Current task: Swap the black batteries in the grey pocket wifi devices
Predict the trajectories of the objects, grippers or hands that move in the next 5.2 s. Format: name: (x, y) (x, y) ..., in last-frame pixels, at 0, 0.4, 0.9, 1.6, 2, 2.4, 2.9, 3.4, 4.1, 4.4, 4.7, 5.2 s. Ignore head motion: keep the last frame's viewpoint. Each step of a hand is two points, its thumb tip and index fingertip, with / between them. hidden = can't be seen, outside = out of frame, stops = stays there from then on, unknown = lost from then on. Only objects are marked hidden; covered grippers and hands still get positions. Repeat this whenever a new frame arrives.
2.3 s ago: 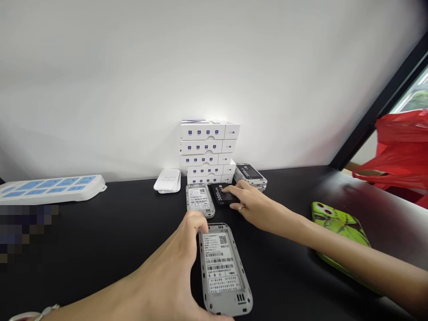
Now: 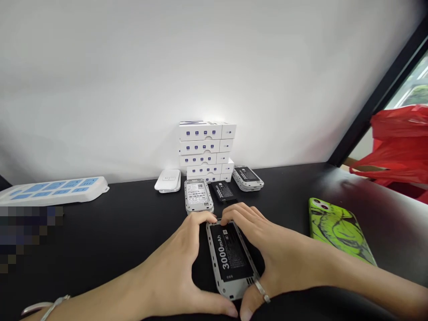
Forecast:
grey pocket wifi device: (231, 259) (230, 260) (231, 257) (209, 211) (200, 192) (201, 204) stops
grey pocket wifi device: (248, 177) (248, 177) (248, 177) (248, 177) (247, 177) (253, 176) (235, 260) (233, 263) (230, 262) (229, 267) (209, 204) (204, 188)
black 3000mAh battery: (229, 251) (228, 250) (237, 192) (222, 187) (222, 187) (222, 187) (222, 187) (222, 187) (222, 187) hidden hidden hidden
black 3000mAh battery: (247, 174) (247, 174) (247, 174) (247, 174) (246, 174) (254, 174) (234, 256) (228, 250) (230, 190) (223, 186) stops
left hand: (235, 314)/(216, 219) (232, 313)/(211, 225) (237, 317)/(210, 225) (208, 243)/(189, 195) (195, 205)/(182, 181) (194, 211)/(187, 192) (229, 309)/(220, 224) (220, 304)/(212, 230) (225, 310)/(214, 231) outside/(217, 240) (203, 237)/(190, 195) (196, 198)/(186, 179)
right hand: (244, 314)/(224, 234) (243, 294)/(230, 232) (232, 191)/(235, 187) (237, 188)/(227, 175) (247, 189)/(240, 165) (255, 197)/(244, 162) (253, 314)/(228, 241) (233, 293)/(231, 232) (230, 197)/(229, 189) (225, 194)/(222, 185) (248, 182)/(246, 169) (247, 194)/(237, 167)

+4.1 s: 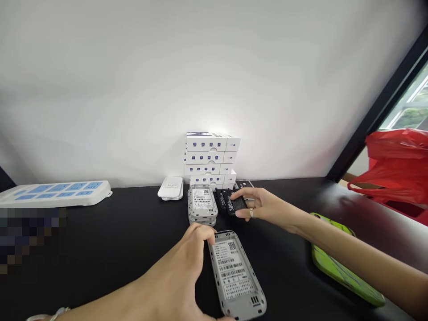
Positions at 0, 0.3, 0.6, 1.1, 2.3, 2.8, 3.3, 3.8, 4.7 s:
grey pocket wifi device: (235, 274) (235, 278) (215, 214) (208, 197) (204, 197) stops
grey pocket wifi device: (245, 185) (245, 185) (245, 185) (250, 191) (240, 271) (238, 272) (238, 273) (236, 273) (234, 274)
black 3000mAh battery: (235, 202) (227, 197) stops
black 3000mAh battery: (243, 185) (243, 185) (243, 185) (251, 188) (239, 264) (235, 263) (237, 261) (238, 197) (227, 195)
left hand: outside/(218, 241) outside/(222, 250) (207, 248)/(197, 205) (201, 207)/(192, 188) (235, 320)/(228, 232) (228, 317)/(226, 231) outside/(229, 235) outside/(220, 229) outside/(215, 252)
right hand: (234, 208)/(232, 199) (229, 204)/(225, 195) (251, 194)/(249, 180) (249, 206)/(239, 177) outside/(228, 242) (231, 305)/(225, 239) (237, 278)/(227, 233) (233, 197)/(233, 191) (241, 270)/(267, 286)

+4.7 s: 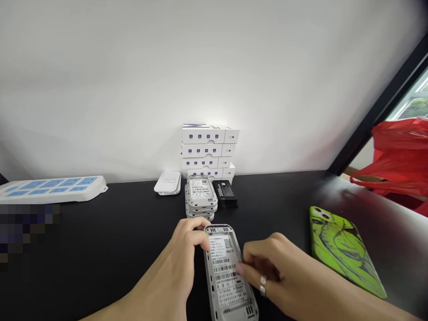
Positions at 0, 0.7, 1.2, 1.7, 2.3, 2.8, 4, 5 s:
grey pocket wifi device: (229, 272) (209, 187) (200, 187) (200, 187) (205, 189) (235, 281) (228, 273) hidden
black 3000mAh battery: (225, 189) (225, 189) (225, 189) (225, 189) (225, 189) (225, 189) (226, 263) hidden
left hand: outside/(210, 250) outside/(223, 245) (223, 318)/(217, 272) (217, 300)/(204, 293) (217, 295)/(204, 289) outside/(218, 260) outside/(207, 232) outside/(217, 242)
right hand: (238, 267)/(264, 283) (217, 186)/(232, 195) (232, 224)/(260, 238) (240, 256)/(268, 269) (217, 185)/(233, 192) (237, 252)/(266, 268) (220, 262)/(224, 233) unknown

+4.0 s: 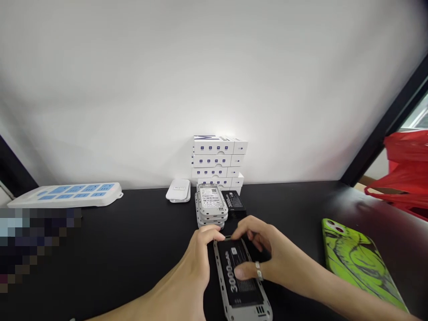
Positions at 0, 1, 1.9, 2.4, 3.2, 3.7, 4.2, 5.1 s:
grey pocket wifi device: (211, 201) (211, 201) (219, 205) (241, 280) (244, 281) (241, 276) (244, 276) (246, 277)
grey pocket wifi device: (241, 280) hidden hidden (253, 198) stops
black 3000mAh battery: (232, 200) (232, 200) (232, 200) (232, 200) (242, 207) (242, 259) (243, 274) (244, 269)
black 3000mAh battery: (239, 271) hidden hidden (252, 194) stops
left hand: outside/(220, 240) outside/(230, 250) outside/(227, 252) outside/(227, 248) outside/(230, 248) outside/(223, 238) outside/(220, 243) outside/(224, 241)

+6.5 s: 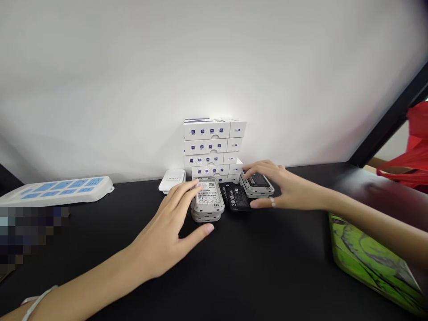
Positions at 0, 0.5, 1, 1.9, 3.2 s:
grey pocket wifi device: (208, 196) (201, 204) (233, 279) (237, 285) (279, 197)
black 3000mAh battery: (237, 197) (239, 199) (259, 232) (235, 281) (277, 193)
left hand: (211, 222)/(207, 191) (206, 221)/(194, 200) outside/(213, 249) outside/(221, 248) outside/(225, 246)
right hand: (252, 205)/(246, 181) (242, 219)/(234, 188) (263, 266)/(246, 203) outside/(210, 249) (288, 227)/(286, 194)

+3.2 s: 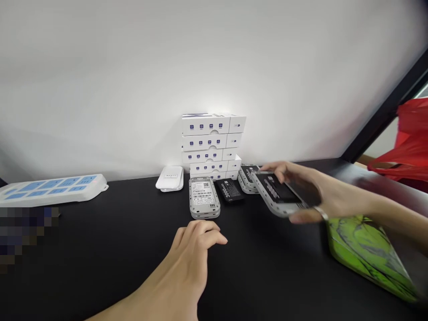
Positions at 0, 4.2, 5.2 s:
grey pocket wifi device: (278, 193) (277, 220) (277, 220)
black 3000mAh battery: (277, 188) (276, 215) (276, 215)
smartphone in green patterned case: (369, 252) outside hidden
left hand: outside/(226, 243) (225, 284)/(226, 243) (225, 285)/(225, 242)
right hand: (287, 222)/(284, 189) (408, 176)/(383, 175) unknown

